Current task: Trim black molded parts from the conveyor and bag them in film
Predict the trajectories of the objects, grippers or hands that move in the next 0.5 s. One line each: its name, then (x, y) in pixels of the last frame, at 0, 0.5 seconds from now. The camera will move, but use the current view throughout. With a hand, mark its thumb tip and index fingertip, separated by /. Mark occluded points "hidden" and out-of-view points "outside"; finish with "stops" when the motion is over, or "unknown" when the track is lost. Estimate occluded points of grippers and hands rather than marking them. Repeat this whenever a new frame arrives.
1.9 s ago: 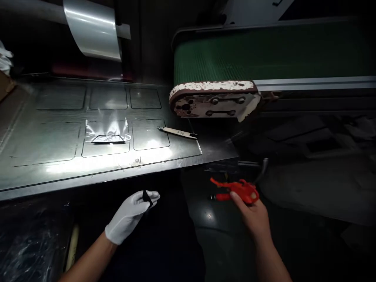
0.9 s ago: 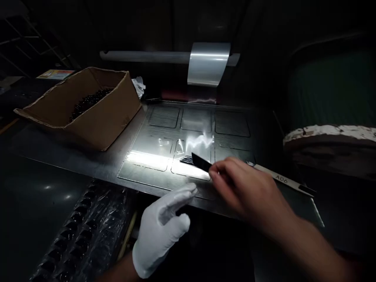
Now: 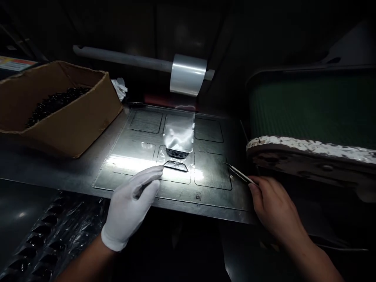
cream utility knife: (246, 178) (177, 155)
left hand: (156, 181)/(161, 171) (162, 158)/(165, 155)
right hand: (252, 188)/(249, 180) (182, 157)/(182, 157)

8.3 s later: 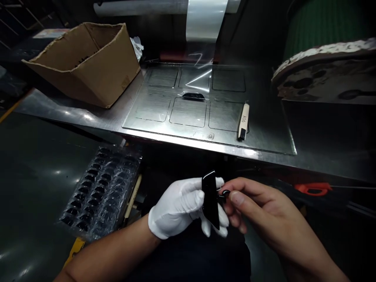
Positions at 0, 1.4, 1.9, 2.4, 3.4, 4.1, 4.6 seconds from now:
cream utility knife: (244, 121) (244, 121) (246, 119) (248, 116) (214, 192) (212, 196) (218, 197)
black molded part: (210, 199) (196, 178) (174, 183) (153, 187) (194, 192) (195, 194) (201, 190)
small black plastic sprue: (224, 195) (208, 186) outside hidden hidden hidden hidden
left hand: (202, 190)/(223, 183) (212, 205)/(207, 180) unknown
right hand: (226, 195)/(219, 194) (207, 193)/(207, 194) outside (236, 113)/(240, 108) (204, 240)/(209, 205) (195, 228)/(218, 209) (210, 214)/(219, 207)

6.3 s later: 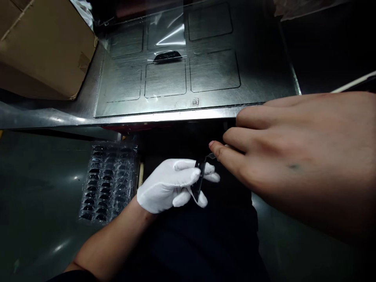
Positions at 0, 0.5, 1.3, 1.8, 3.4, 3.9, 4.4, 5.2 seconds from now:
red air blow gun: (325, 132) (325, 132) (325, 132) (325, 132) hidden (237, 188) (244, 181) (326, 135)
cream utility knife: hidden hidden (214, 164) (210, 162) (298, 63) stops
black molded part: (198, 180) (186, 155) (183, 154) (180, 153) (207, 149) (197, 157) (190, 152) (186, 143)
left hand: (204, 169)/(215, 172) (186, 153)/(193, 144) (189, 153)/(187, 142) (186, 153)/(181, 141) (221, 143)/(216, 142) (198, 150)/(198, 150) (193, 146)/(193, 147) (183, 129)/(191, 122)

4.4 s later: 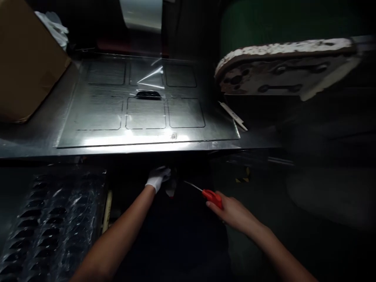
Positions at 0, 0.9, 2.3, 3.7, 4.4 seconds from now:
red air blow gun: (213, 198) (254, 160) (254, 160) (254, 160) hidden
cream utility knife: (233, 116) (233, 116) (233, 116) (233, 111) (147, 121)
black molded part: (149, 95) (149, 95) (154, 110) (148, 135) (148, 135)
black molded part: (166, 172) (168, 174) (199, 134) (148, 122) (148, 122)
clear plastic film strip: (148, 75) (148, 75) (147, 79) (141, 72) (141, 72)
left hand: (169, 167)/(169, 168) (172, 172)/(176, 162) (148, 105)/(150, 108) (116, 125)/(121, 115) (127, 124)/(129, 122)
right hand: (209, 201)/(212, 201) (220, 167)/(218, 168) (204, 135)/(204, 139) (238, 117)/(237, 114) (153, 120)/(155, 124)

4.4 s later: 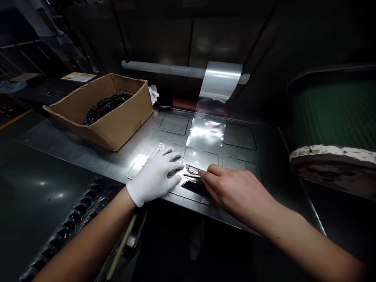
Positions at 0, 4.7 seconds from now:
cream utility knife: (199, 177) (264, 185)

